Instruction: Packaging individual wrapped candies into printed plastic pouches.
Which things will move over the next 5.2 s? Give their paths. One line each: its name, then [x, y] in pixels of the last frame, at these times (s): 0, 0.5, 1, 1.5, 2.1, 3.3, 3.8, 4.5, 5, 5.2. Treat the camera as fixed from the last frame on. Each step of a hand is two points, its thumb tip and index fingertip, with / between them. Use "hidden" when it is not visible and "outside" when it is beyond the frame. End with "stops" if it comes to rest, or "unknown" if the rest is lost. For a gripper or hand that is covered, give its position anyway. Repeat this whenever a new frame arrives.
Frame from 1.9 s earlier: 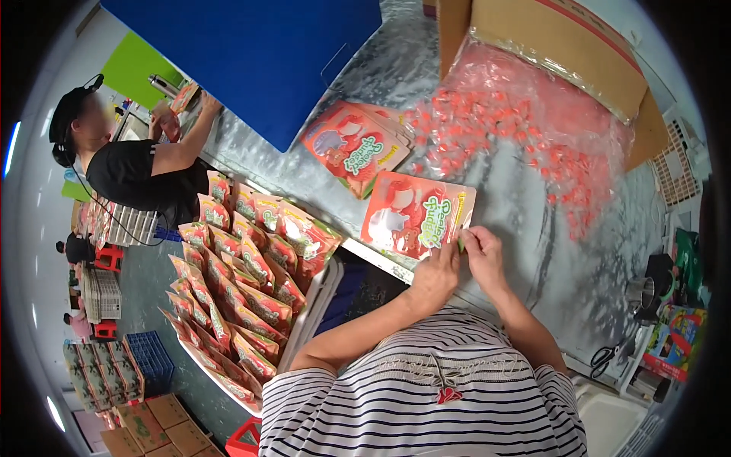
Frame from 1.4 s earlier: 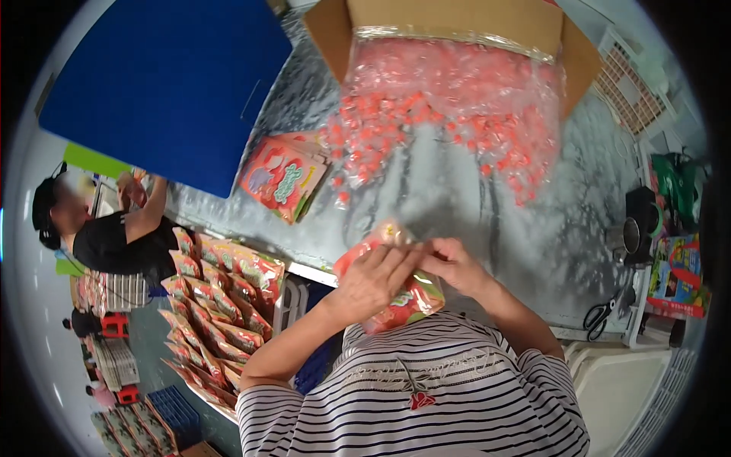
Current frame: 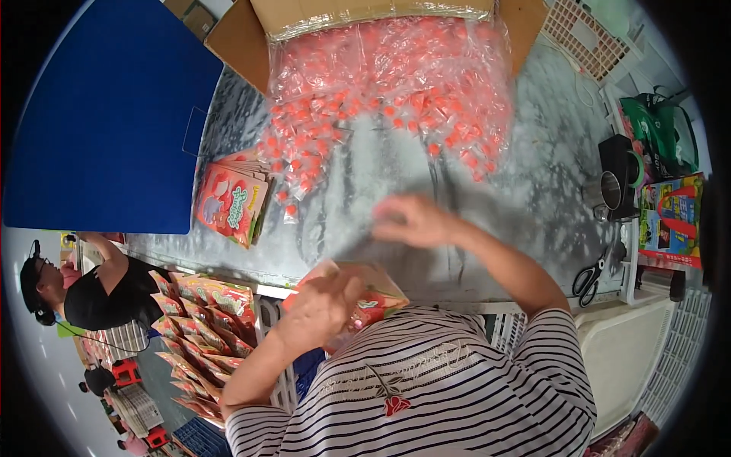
red printed candy pouch: [352, 299] [340, 307] [333, 311] [334, 312] [337, 308] [343, 297] [349, 277] [354, 284] [345, 284] [363, 272]
handful of wrapped red candies: hidden hidden [383, 217] [382, 228] [401, 240] [406, 219] [381, 231] hidden hidden hidden
left hand: [351, 306]/[356, 287] [330, 289]/[327, 284] [320, 293]/[319, 283] [331, 302]/[330, 287] [361, 309]/[352, 289] [368, 280]/[366, 265] [386, 288]/[382, 268] [369, 279]/[366, 267] [363, 260]/[356, 256] [365, 252]/[359, 246]
right hand: [381, 230]/[376, 215] [445, 126]/[437, 124] [413, 196]/[404, 183] [381, 228]/[371, 204] [419, 230]/[406, 194] [402, 203]/[395, 203] [377, 233]/[371, 218] [374, 257]/[364, 258] [382, 265]/[371, 267] [368, 306]/[356, 298]

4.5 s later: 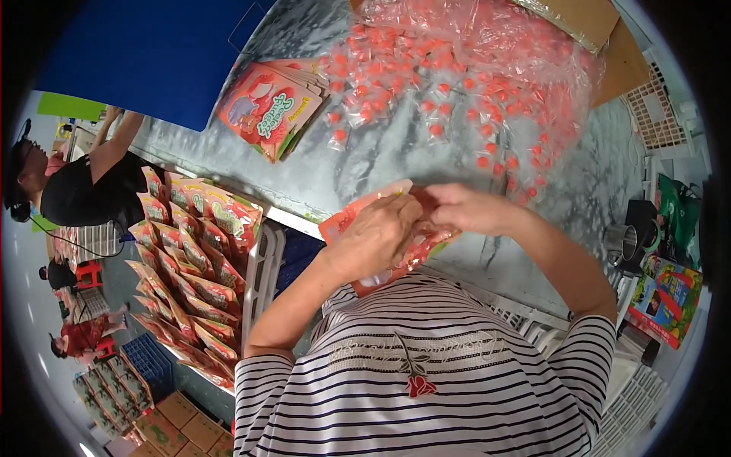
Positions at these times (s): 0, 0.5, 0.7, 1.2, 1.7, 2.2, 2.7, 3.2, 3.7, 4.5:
red printed candy pouch: [391, 235] [387, 233] [399, 225] [390, 233] [386, 254] [381, 254] [381, 255] [390, 251] [398, 241] [374, 212]
handful of wrapped red candies: [498, 162] [498, 162] [498, 162] [498, 162] [498, 162] [498, 162] [485, 164] [469, 191] [435, 204] hidden
left hand: [409, 235]/[411, 221] [411, 213]/[405, 206] [415, 205]/[411, 197] [403, 233]/[401, 222] [383, 227]/[381, 222] [381, 224]/[381, 217] [383, 230]/[384, 222] [401, 224]/[401, 215] [408, 242]/[406, 231] [351, 203]/[355, 194]
right hand: [426, 214]/[409, 212] [435, 225]/[425, 223] [388, 263]/[377, 251] [427, 212]/[428, 200] [467, 196]/[470, 179] [504, 203]/[515, 188] [460, 178]/[475, 150] [471, 162]/[462, 161] [431, 191]/[425, 184] [427, 237]/[419, 224]

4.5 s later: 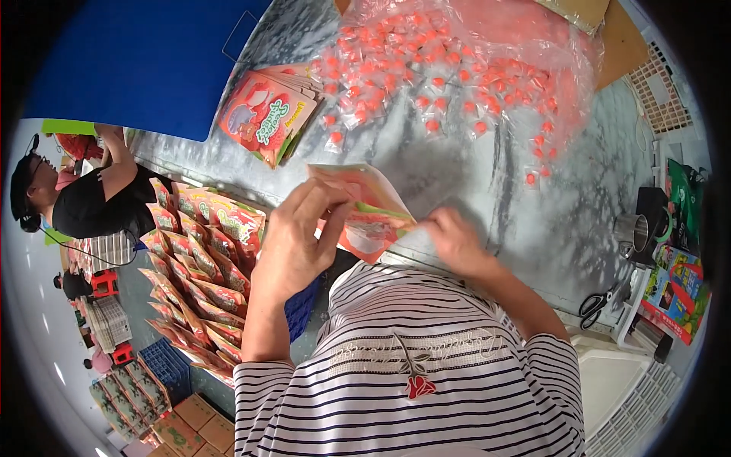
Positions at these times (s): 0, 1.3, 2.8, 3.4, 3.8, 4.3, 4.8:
red printed candy pouch: [365, 215] [346, 216] [373, 214] [402, 213] [403, 209] [436, 226] [413, 226]
handful of wrapped red candies: [448, 114] [434, 116] [409, 162] hidden hidden hidden hidden
left hand: [343, 208]/[345, 198] [336, 219]/[330, 215] [407, 215]/[409, 205] [427, 220]/[432, 210] [418, 251]/[416, 221] [433, 229]/[445, 206] [396, 204]/[417, 205]
right hand: [430, 235]/[421, 223] [444, 132]/[443, 111] [386, 154]/[392, 149] [422, 137]/[390, 142] [438, 240]/[443, 234] [456, 279]/[462, 248] [437, 213]/[436, 191]

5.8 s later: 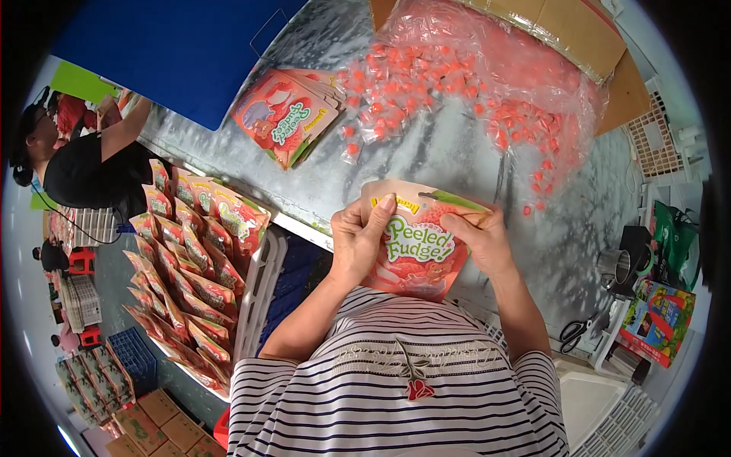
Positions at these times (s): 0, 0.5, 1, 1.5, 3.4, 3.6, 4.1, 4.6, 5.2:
red printed candy pouch: [417, 240] [417, 241] [403, 239] [305, 194] hidden hidden hidden hidden hidden
red printed candy pouch: [282, 117] [282, 117] [282, 117] [282, 117] [285, 109] [295, 125] [382, 219] [401, 273] [386, 255]
left hand: [387, 200]/[397, 209] [404, 215]/[406, 220] [354, 201]/[365, 202] [197, 213]/[196, 210] [317, 151]/[310, 131] [318, 160]/[317, 152] [413, 272]/[439, 232] [384, 265]/[411, 250] [404, 291]/[421, 274]
right hand: [443, 217]/[432, 203] [440, 214]/[432, 202] [451, 207]/[445, 204] [340, 169]/[336, 163] [427, 202]/[421, 205] [406, 198]/[398, 202] [418, 246]/[413, 240] [418, 254]/[423, 261] [423, 230]/[419, 225]

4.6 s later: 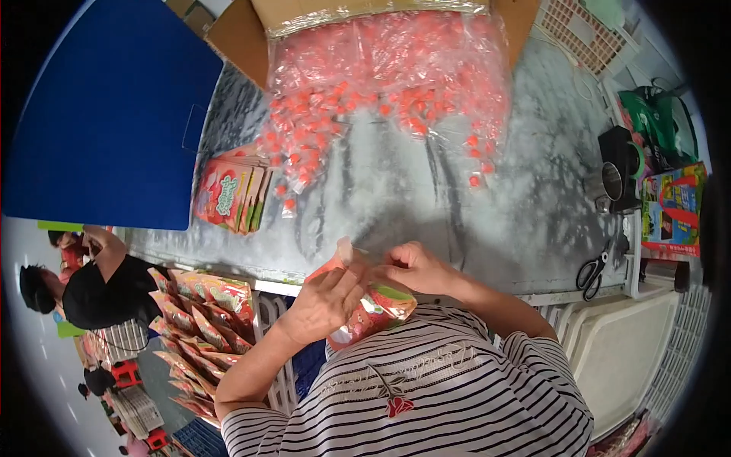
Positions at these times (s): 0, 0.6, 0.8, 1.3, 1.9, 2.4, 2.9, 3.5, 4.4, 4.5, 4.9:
red printed candy pouch: [363, 297] [347, 286] [346, 291] [338, 296] [329, 306] [333, 309] [334, 305] [348, 291] [347, 284] [352, 288] [273, 255]
handful of wrapped red candies: hidden hidden hidden [399, 173] [408, 219] [407, 224] [428, 228] [434, 217] [377, 236] hidden hidden
left hand: [346, 296]/[361, 274] [374, 312]/[383, 292] [353, 295]/[358, 282] [332, 288]/[322, 278] [315, 294]/[308, 279] [321, 297]/[314, 282] [324, 291]/[316, 279] [355, 275]/[350, 257] [378, 284]/[384, 270] [391, 291]/[399, 276] [256, 262]/[251, 255]
right hand: [375, 274]/[386, 277] [379, 247]/[375, 245] [378, 219]/[378, 215] [405, 170]/[403, 150] [454, 196]/[446, 186] [393, 239]/[390, 210] [455, 223]/[459, 189] [424, 204]/[422, 205] [367, 229]/[373, 223] [360, 221]/[365, 216] [373, 255]/[371, 237]

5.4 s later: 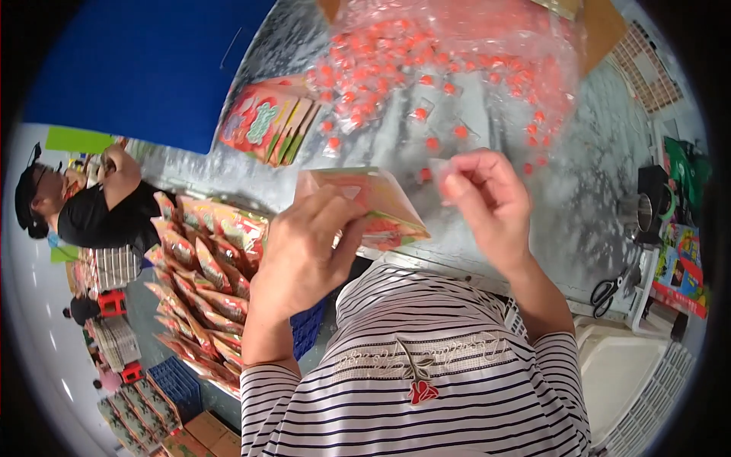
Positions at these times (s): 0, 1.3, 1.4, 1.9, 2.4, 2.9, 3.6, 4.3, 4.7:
red printed candy pouch: [363, 211] [365, 243] [357, 242] [357, 245] [363, 244] [384, 235] [385, 212] [339, 214] [340, 221]
handful of wrapped red candies: hidden [463, 174] [463, 174] [462, 178] [470, 180] [497, 169] hidden hidden hidden
left hand: [354, 226]/[356, 216] [358, 238]/[352, 234] [348, 236]/[341, 231] [347, 241]/[340, 239] [356, 239]/[349, 234] [384, 228]/[382, 218] [428, 229]/[429, 218] [317, 216]/[312, 211] [324, 225]/[316, 226]
right hand: [447, 183]/[449, 172] [526, 147]/[518, 134] [523, 156]/[517, 143] [451, 185]/[452, 145] [456, 203]/[455, 165] [476, 166]/[480, 156] [424, 195]/[419, 145] [437, 237]/[456, 177] [405, 167]/[422, 100]

